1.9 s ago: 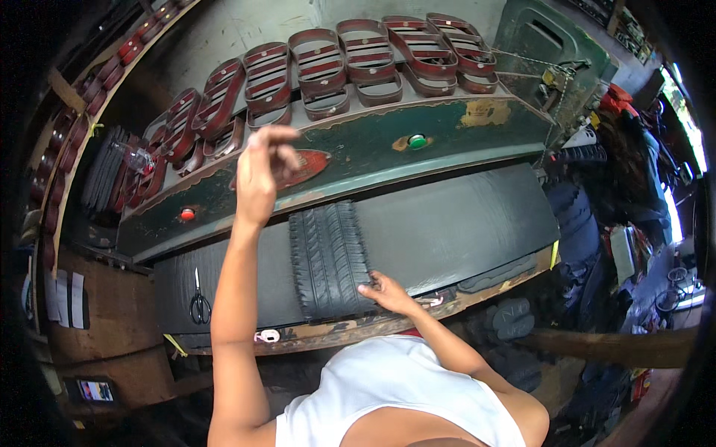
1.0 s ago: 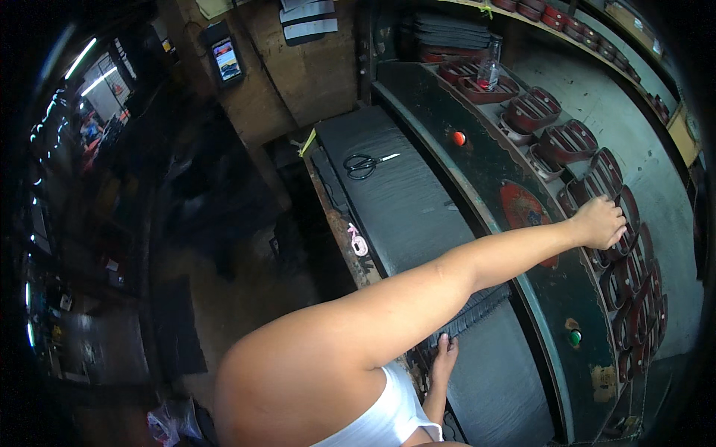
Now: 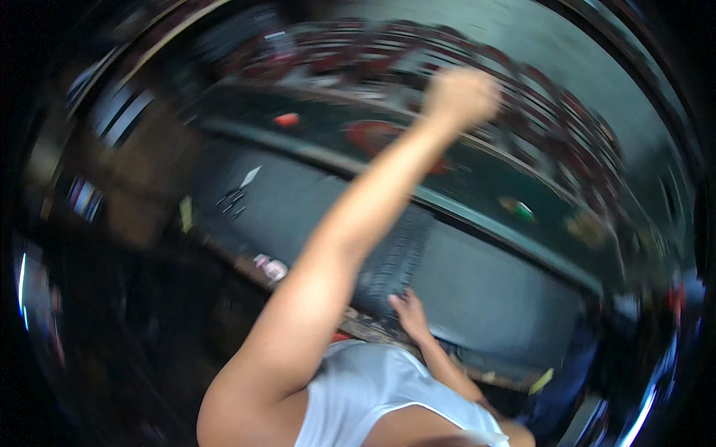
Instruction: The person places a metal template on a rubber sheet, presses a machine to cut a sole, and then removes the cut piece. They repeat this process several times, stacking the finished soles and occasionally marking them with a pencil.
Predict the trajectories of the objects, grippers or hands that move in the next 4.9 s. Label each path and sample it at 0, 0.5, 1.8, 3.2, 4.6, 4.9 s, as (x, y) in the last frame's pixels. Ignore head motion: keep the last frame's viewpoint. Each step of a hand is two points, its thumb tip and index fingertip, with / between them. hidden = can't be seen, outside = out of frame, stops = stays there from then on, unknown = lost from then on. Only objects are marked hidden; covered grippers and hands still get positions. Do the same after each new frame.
left hand: (490, 89)/(482, 89) (576, 119)/(563, 117) (586, 198)/(594, 162) (280, 234)/(285, 231) (501, 89)/(508, 96) (585, 129)/(574, 118)
right hand: (389, 296)/(398, 290) (381, 293)/(387, 290) (406, 292)/(412, 278) (444, 301)/(453, 296) (384, 339)/(397, 332) (379, 343)/(390, 334)

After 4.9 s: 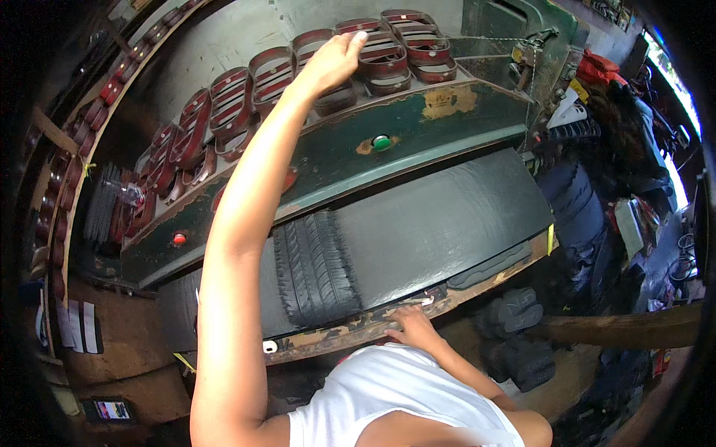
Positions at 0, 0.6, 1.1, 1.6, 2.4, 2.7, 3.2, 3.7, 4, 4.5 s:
red metal sole-shaped cutting die: (373, 47) (328, 146) (291, 254) (310, 262) (324, 261) (325, 263) (328, 264) (328, 264) (326, 264) (319, 263)
left hand: (364, 37)/(357, 37) (378, 136)/(355, 99) (330, 339)/(300, 288) (328, 303)/(319, 282) (309, 260)/(304, 259) (311, 263)/(306, 261) (315, 265)/(307, 263) (313, 264)/(304, 261) (312, 265)/(304, 262) (305, 265)/(302, 264)
right hand: (387, 333)/(390, 319) (392, 334)/(390, 316) (399, 336)/(396, 318) (364, 317)/(363, 278) (360, 316)/(346, 255) (361, 314)/(347, 256) (363, 315)/(348, 258) (363, 315)/(350, 259) (361, 315)/(347, 258) (356, 313)/(341, 257)

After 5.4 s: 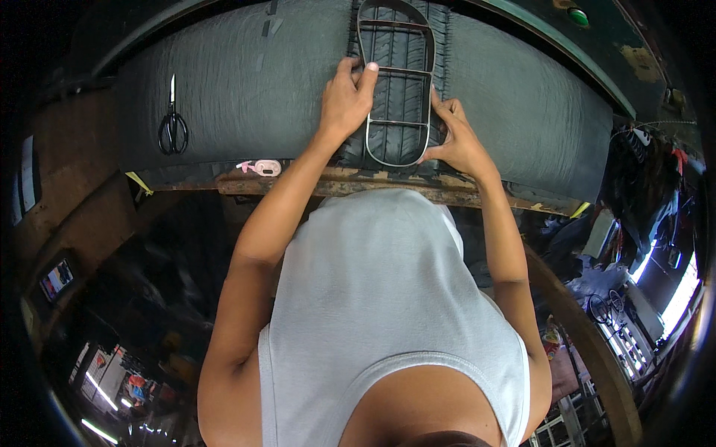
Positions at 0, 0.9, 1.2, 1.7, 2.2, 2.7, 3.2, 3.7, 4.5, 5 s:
red metal sole-shaped cutting die: (397, 80) (395, 79) (394, 80) (395, 80) (394, 78) (400, 77) (526, 115) hidden hidden hidden
left hand: (372, 68)/(357, 67) (368, 66)/(360, 67) (368, 68)/(361, 66) (367, 71)/(363, 69) (370, 82)/(345, 72) (407, 153)/(394, 105) (440, 243)/(464, 140) unknown
right hand: (417, 166)/(427, 89) (417, 165)/(427, 88) (415, 166)/(426, 90) (417, 170)/(426, 92) (414, 167)/(443, 95) (418, 152)/(445, 117) (468, 134)/(475, 118) (469, 131)/(472, 118) unknown

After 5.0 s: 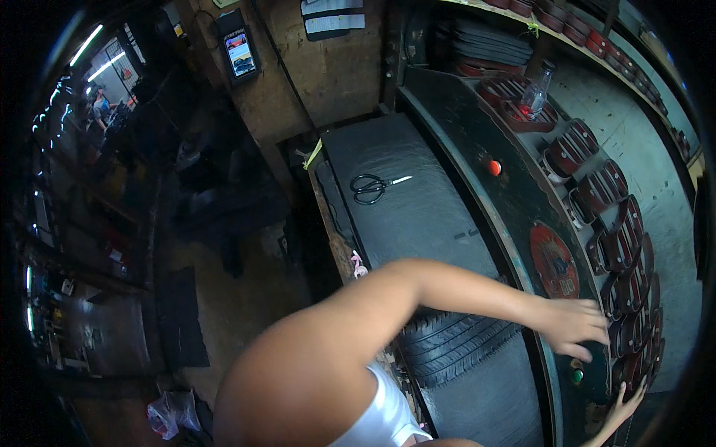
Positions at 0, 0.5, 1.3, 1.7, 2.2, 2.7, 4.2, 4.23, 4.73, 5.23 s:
red metal sole-shaped cutting die: (624, 232) (624, 232) (624, 232) (624, 232) (624, 232) (624, 232) (468, 337) (467, 337) (458, 334) (456, 331)
left hand: (578, 358)/(599, 338) (399, 243)/(402, 237) (399, 252)/(402, 249) (397, 255)/(398, 251) (396, 213)/(403, 228) (596, 157)/(595, 186) (448, 349)/(456, 334) (454, 334)/(460, 324) (461, 320)/(457, 305) (457, 319)/(454, 305)
right hand: (629, 386)/(644, 378) (561, 355)/(579, 347) (586, 259)/(600, 253) (573, 251)/(590, 245) (492, 343)/(514, 335) (410, 396)/(413, 399) (423, 385)/(464, 373) (420, 380)/(467, 367) (410, 372)/(462, 352) (409, 373)/(461, 349)

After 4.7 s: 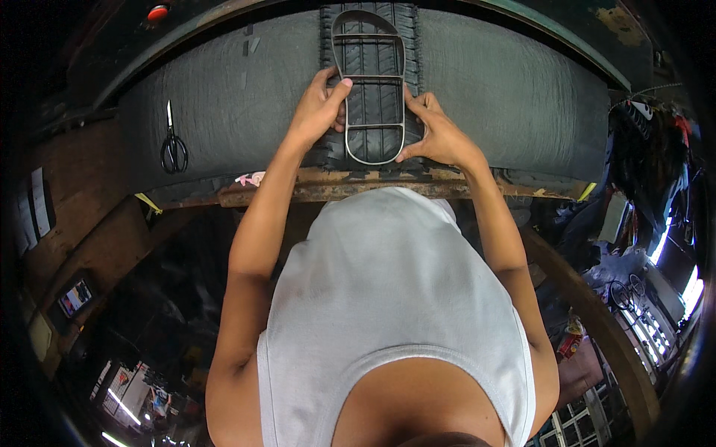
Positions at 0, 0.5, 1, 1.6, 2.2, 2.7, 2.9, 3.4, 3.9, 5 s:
red metal sole-shaped cutting die: (371, 86) (367, 87) (369, 87) (370, 87) (367, 86) (362, 109) stops
left hand: (350, 79)/(335, 73) (346, 83)/(334, 76) (349, 83)/(335, 76) (348, 81)/(335, 76) (348, 84)/(328, 76) (234, 51)/(241, 46) (119, 60)/(107, 58) (105, 85)/(89, 79) (115, 94)/(102, 87) (119, 94)/(103, 92)
right hand: (398, 163)/(402, 88) (397, 165)/(398, 88) (400, 166)/(400, 89) (402, 163)/(402, 87) (405, 157)/(402, 86) (474, 82)/(487, 36) (557, 15)/(597, 10) (567, 34)/(621, 41) (564, 53)/(617, 53) (560, 51)/(614, 53)

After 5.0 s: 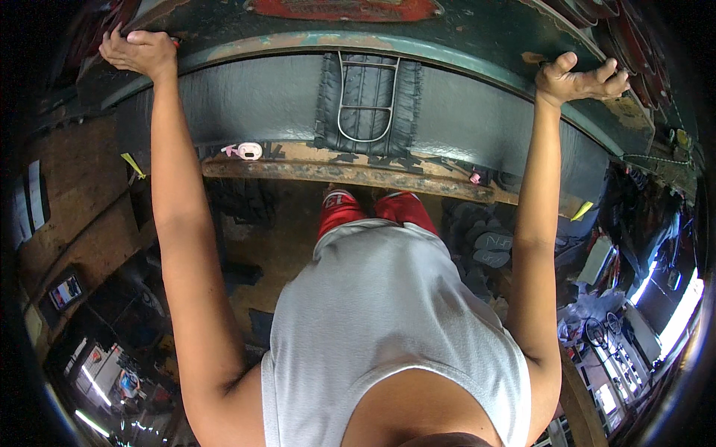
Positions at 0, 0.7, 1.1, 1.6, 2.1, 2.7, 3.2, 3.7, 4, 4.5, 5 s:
left hand: (137, 29)/(123, 24) (138, 31)/(128, 23) (132, 40)/(125, 29) (114, 54)/(121, 43) (112, 65)/(110, 50) (108, 96)/(104, 79) (117, 111)/(112, 93) (118, 114)/(115, 96) (121, 112)/(115, 98) (243, 182)/(237, 170) (263, 124)/(258, 119)
right hand: (563, 52)/(614, 58) (574, 58)/(609, 60) (577, 67)/(610, 68) (584, 80)/(613, 80) (586, 90)/(616, 89) (572, 125)/(602, 117) (559, 138)/(588, 127) (555, 139)/(585, 129) (552, 140)/(584, 130) (388, 203)/(402, 176) (380, 155)/(400, 133)

